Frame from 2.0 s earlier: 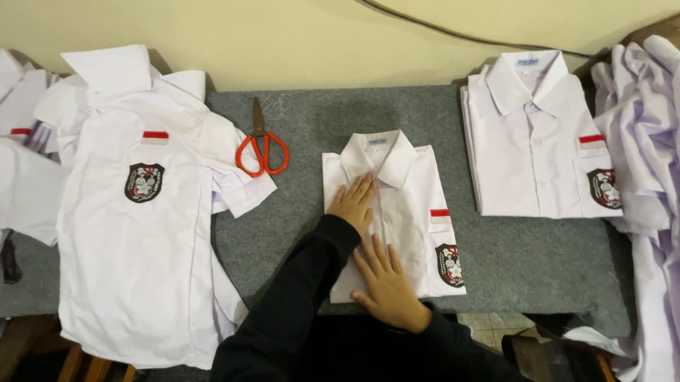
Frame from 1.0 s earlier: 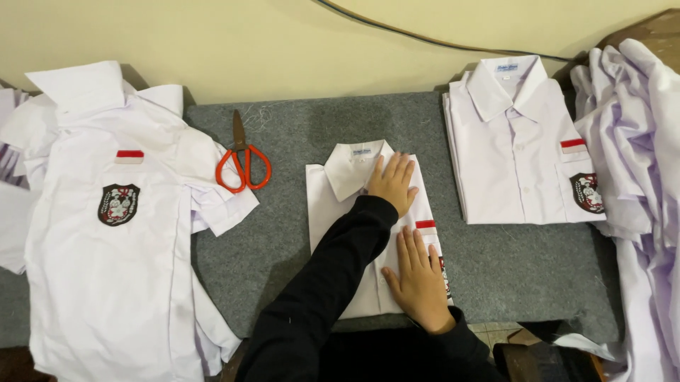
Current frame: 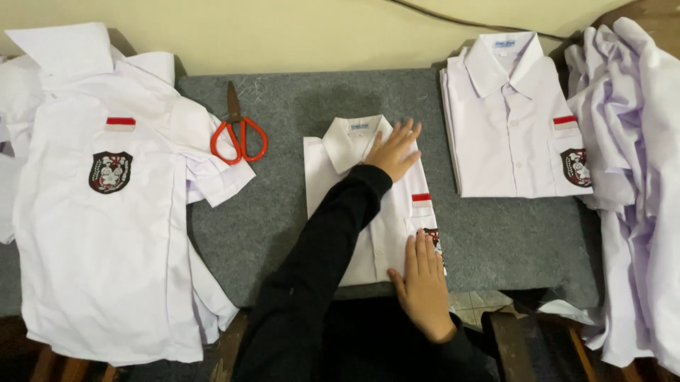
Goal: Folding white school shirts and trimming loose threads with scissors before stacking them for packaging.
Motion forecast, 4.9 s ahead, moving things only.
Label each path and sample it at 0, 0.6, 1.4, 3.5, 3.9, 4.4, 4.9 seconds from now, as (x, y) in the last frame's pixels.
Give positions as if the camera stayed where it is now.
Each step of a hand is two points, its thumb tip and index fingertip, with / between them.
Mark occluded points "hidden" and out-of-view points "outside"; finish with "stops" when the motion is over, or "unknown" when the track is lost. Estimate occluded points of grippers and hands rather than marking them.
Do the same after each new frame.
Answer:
folded white school shirt: (371, 204) (371, 204) (370, 210) (540, 86) (542, 91) (520, 110) (507, 120)
left hand: (417, 154)/(417, 126) (314, 235)/(306, 211) (312, 223)/(310, 225) (428, 44)/(495, 24) (458, 88)/(485, 79) (476, 116)/(449, 104) (447, 130)/(425, 125)
right hand: (392, 269)/(412, 237) (392, 236)/(405, 208) (421, 226)/(422, 228) outside outside (575, 118)/(581, 90) (546, 135)/(555, 109)

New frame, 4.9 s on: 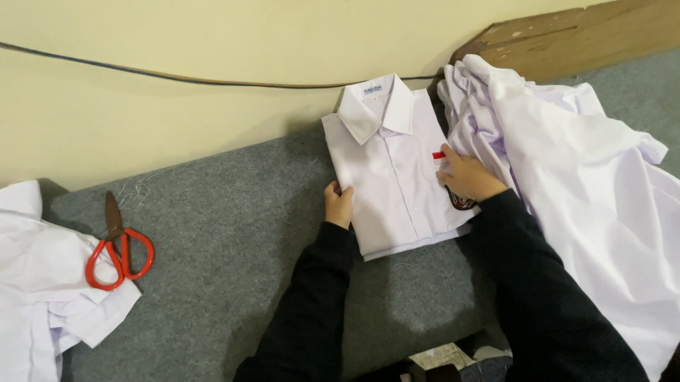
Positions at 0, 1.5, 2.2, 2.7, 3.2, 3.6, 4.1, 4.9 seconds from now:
left hand: (352, 186)/(333, 181) (394, 253)/(392, 209) (395, 236)/(399, 212) (406, 141)/(401, 113) (412, 122)/(401, 110) (401, 125)/(397, 102) (361, 90)/(367, 82) (326, 115)/(325, 117)
right hand: (439, 175)/(443, 147) (424, 249)/(405, 202) (417, 237)/(412, 208) (393, 168)/(405, 144) (391, 166)/(405, 146) (391, 168)/(405, 147) (393, 159)/(405, 148) (347, 121)/(344, 101)

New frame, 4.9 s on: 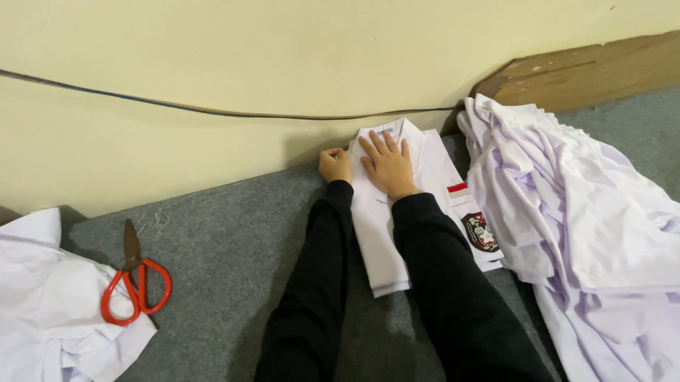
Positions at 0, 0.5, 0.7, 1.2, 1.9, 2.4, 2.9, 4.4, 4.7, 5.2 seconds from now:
left hand: (339, 148)/(337, 150) (354, 151)/(351, 146) (355, 148)/(349, 145) (346, 148)/(344, 149) (379, 161)/(368, 139) (386, 163)/(376, 139) (414, 179)/(412, 149) (138, 358)/(138, 319) outside outside
right hand: (362, 157)/(359, 138) (365, 148)/(366, 133) (362, 133)/(375, 138) (363, 137)/(372, 145) (398, 141)/(406, 128) (428, 144)/(437, 128) (404, 242)/(404, 212) (339, 240)/(337, 229) (124, 262)/(127, 246) (101, 226)/(130, 207)

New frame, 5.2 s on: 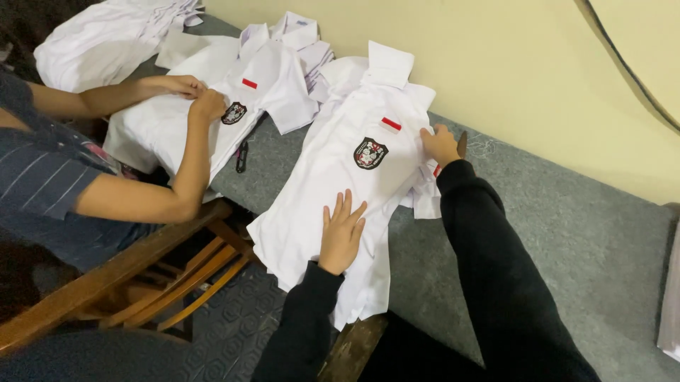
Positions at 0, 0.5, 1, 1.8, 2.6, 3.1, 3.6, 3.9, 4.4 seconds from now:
unbuttoned white school shirt: (351, 180) (346, 186) (348, 186) (442, 222) (552, 326) (565, 315) (549, 305) (540, 301) (530, 304)
left hand: (363, 219)/(365, 202) (346, 216)/(350, 211) (319, 218)/(324, 217) outside (557, 356)/(563, 331) (467, 246)/(471, 239) outside/(543, 338) (509, 328)/(509, 299) (497, 303)/(508, 290)
right hand: (421, 128)/(437, 128) (430, 127)/(436, 124) (409, 99)/(428, 100) (578, 25)/(560, 9) (664, 264)/(678, 260) outside (679, 275)/outside (575, 309)/(570, 305) (570, 270)/(569, 262)

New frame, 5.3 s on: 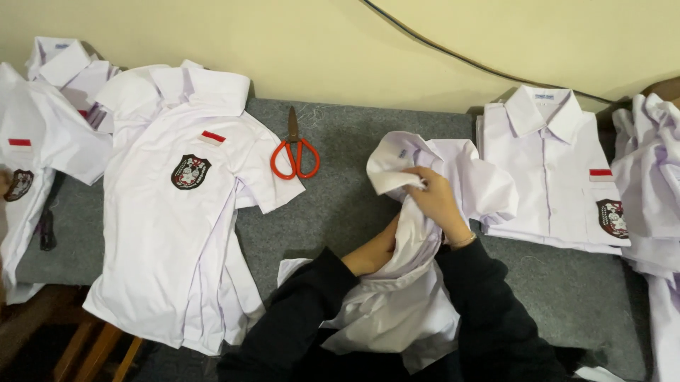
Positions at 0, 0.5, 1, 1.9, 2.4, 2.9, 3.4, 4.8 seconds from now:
unbuttoned white school shirt: (414, 244) (432, 216) (377, 225) (395, 235) (393, 237) (407, 236) stops
left hand: (410, 251)/(407, 199) (333, 195)/(326, 180) (280, 228)/(264, 193) outside/(402, 368) (331, 306)/(306, 305) (318, 309)/(307, 303) (337, 295)/(315, 289) (342, 213)/(338, 200)
right hand: (403, 185)/(404, 166) (575, 147)/(534, 121) (412, 208)/(417, 179) (444, 373)/(416, 353) (501, 240)/(516, 222) (597, 211)/(592, 210) (586, 195)/(570, 211) (380, 206)/(380, 190)

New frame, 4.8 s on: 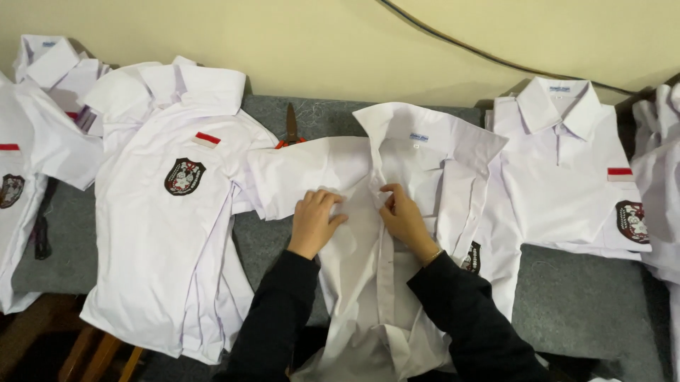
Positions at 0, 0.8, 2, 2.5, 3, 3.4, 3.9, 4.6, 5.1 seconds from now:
left hand: (344, 219)/(339, 205) (326, 200)/(325, 203) (290, 96)/(291, 79) (381, 176)/(358, 191) (336, 172)/(340, 174) (342, 171)/(346, 174) (340, 173)/(344, 177) (344, 177)/(346, 183) (335, 170)/(338, 169)
right hand: (384, 210)/(383, 192) (396, 207)/(391, 192) (395, 216)/(387, 200) (376, 221)/(368, 201) (399, 186)/(398, 176) (387, 165)/(389, 160) (407, 152)/(406, 156) (320, 111)/(320, 92) (416, 239)/(419, 237)

